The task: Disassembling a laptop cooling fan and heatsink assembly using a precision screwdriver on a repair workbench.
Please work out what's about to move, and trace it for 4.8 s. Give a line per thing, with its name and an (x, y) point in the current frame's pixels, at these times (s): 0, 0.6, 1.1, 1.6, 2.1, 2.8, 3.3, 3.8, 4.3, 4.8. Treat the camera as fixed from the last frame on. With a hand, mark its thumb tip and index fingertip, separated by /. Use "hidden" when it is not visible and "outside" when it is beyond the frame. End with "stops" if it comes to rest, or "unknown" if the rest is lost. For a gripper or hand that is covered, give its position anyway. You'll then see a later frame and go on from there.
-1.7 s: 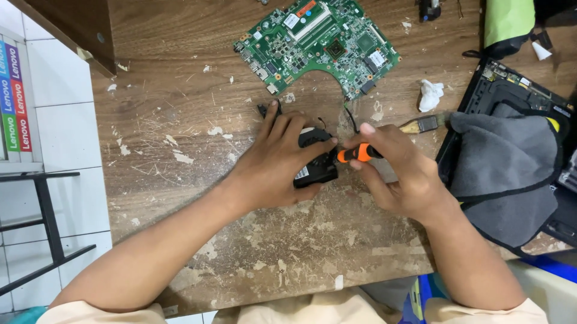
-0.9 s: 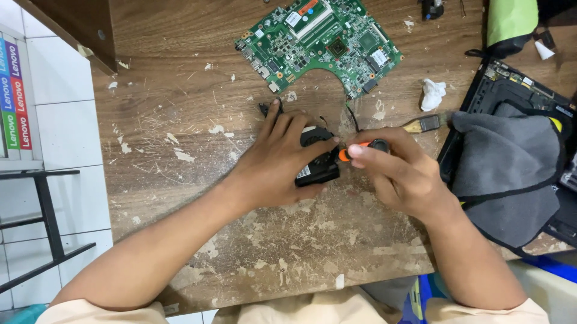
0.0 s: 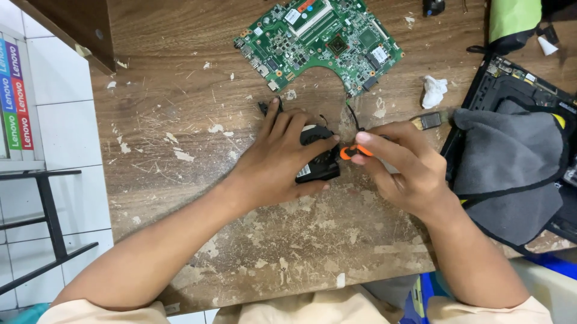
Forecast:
orange and black precision screwdriver: (359, 150) (360, 152) (360, 151) (356, 156) (359, 153) (359, 150) (365, 143) (369, 141) (368, 144) (364, 148)
right hand: (360, 156)/(364, 136) (370, 160)/(363, 138) (365, 166)/(365, 135) (359, 170)/(357, 146) (355, 167)/(361, 137) (359, 155)/(364, 136) (364, 149)/(374, 120) (375, 146)/(378, 113) (372, 151)/(376, 113) (364, 156)/(365, 129)

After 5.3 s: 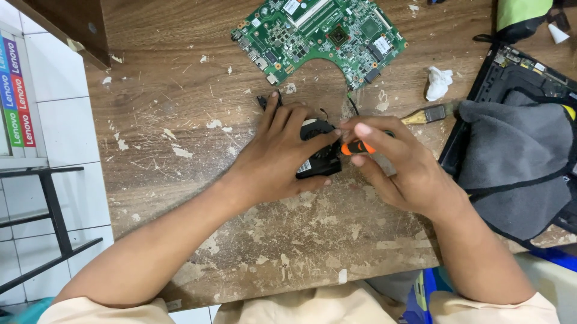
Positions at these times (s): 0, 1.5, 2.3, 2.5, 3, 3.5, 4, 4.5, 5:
orange and black precision screwdriver: (361, 147) (361, 142) (361, 147) (363, 146) (384, 135) (414, 117) (410, 112) stops
black laptop cooling fan and heatsink assembly: (318, 150) (318, 150) (318, 150) (318, 150) (319, 153) (317, 183) stops
left hand: (323, 180)/(335, 135) (323, 181)/(334, 135) (324, 181)/(336, 134) (324, 181)/(336, 135) (325, 184)/(337, 133) (336, 178)/(333, 149) (334, 154)/(333, 144) (330, 148)/(329, 144) (299, 116)/(297, 112)
right hand: (358, 159)/(360, 129) (360, 147)/(369, 124) (355, 152)/(367, 131) (368, 154)/(369, 128) (383, 142)/(408, 105) (429, 109)/(466, 73) (428, 103)/(456, 73) stops

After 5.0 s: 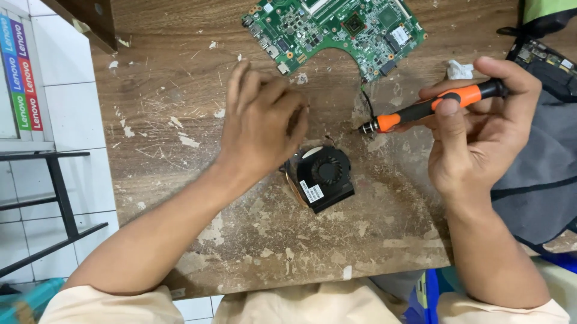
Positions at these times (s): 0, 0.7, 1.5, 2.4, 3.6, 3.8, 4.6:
orange and black precision screwdriver: (427, 107) (422, 110) (402, 123) (383, 135) (374, 107) (385, 98) (383, 97)
right hand: (448, 99)/(484, 72) (439, 104)/(476, 74) (409, 121)/(447, 90) (382, 140)/(414, 107) (384, 108)/(406, 98) (399, 96)/(419, 85) (396, 96)/(418, 82)

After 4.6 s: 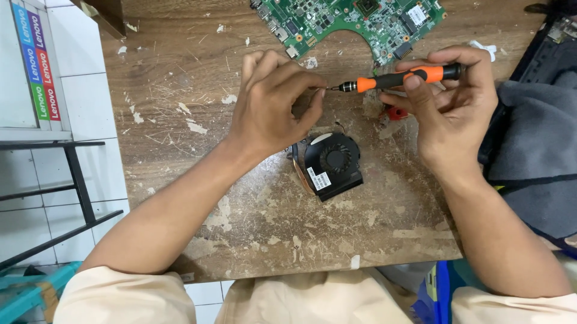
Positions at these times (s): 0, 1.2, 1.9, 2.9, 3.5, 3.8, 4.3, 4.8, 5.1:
orange and black precision screwdriver: (397, 79) (395, 82) (382, 125) (376, 127) (370, 133) (376, 134) (358, 137) (363, 135) (363, 136)
left hand: (326, 90)/(324, 86) (308, 80)/(308, 76) (337, 162)/(337, 111) (337, 150)/(340, 128) (341, 153)/(345, 136) stops
right hand: (411, 77)/(435, 63) (410, 80)/(434, 65) (383, 132)/(408, 105) (375, 135)/(396, 108) (377, 136)/(387, 114) (359, 145)/(395, 109) (354, 145)/(363, 125) (349, 143)/(373, 119) (356, 149)/(371, 122)

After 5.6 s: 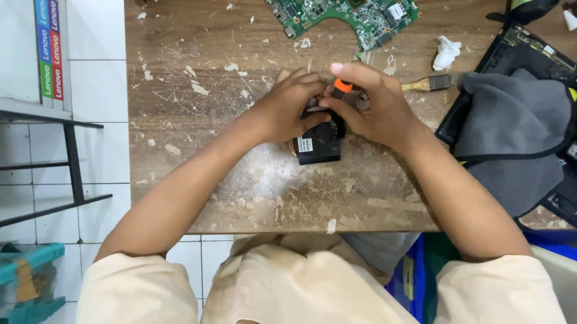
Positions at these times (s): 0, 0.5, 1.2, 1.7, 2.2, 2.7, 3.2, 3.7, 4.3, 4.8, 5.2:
orange and black precision screwdriver: (340, 89) (341, 88) (340, 85) (345, 97) (347, 82) (337, 89) (351, 84) (341, 80) (348, 84) (346, 84) (343, 78)
left hand: (329, 121)/(325, 110) (324, 121)/(323, 109) (308, 88)/(313, 72) (344, 94)/(360, 80) (347, 93)/(353, 49) (357, 105)/(347, 84) (356, 99)/(352, 80) (357, 101)/(328, 84) (354, 93)/(350, 83) (353, 96)/(353, 82) (346, 94)/(351, 78)
right hand: (322, 103)/(336, 69) (322, 96)/(345, 67) (319, 103)/(333, 61) (328, 106)/(333, 93) (340, 100)/(334, 101) (346, 103)/(327, 100) (338, 104)/(345, 100) (331, 108)/(336, 95) (334, 103)/(334, 101) (338, 106)/(339, 108) (340, 102)/(329, 100)

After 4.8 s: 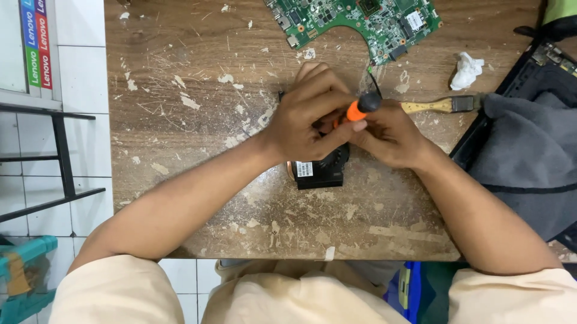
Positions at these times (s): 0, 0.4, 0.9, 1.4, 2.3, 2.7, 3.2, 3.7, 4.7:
orange and black precision screwdriver: (355, 112) (352, 106) (345, 116) (350, 110) (359, 107) (358, 102) (353, 107) (363, 110) (371, 119)
left hand: (362, 128)/(363, 110) (355, 127)/(361, 105) (359, 127)/(362, 101) (365, 141)/(350, 111) (367, 119)/(350, 112) (352, 116)/(364, 101) (367, 129)/(354, 101) (369, 130)/(351, 113) (367, 131)/(381, 110)
right hand: (344, 130)/(345, 131) (346, 127)/(334, 122) (347, 128)/(329, 120) (351, 131)/(339, 124) (344, 121)/(340, 125) (347, 124)/(345, 129) (350, 123)/(340, 120) (347, 125)/(352, 136) (350, 132)/(353, 138)

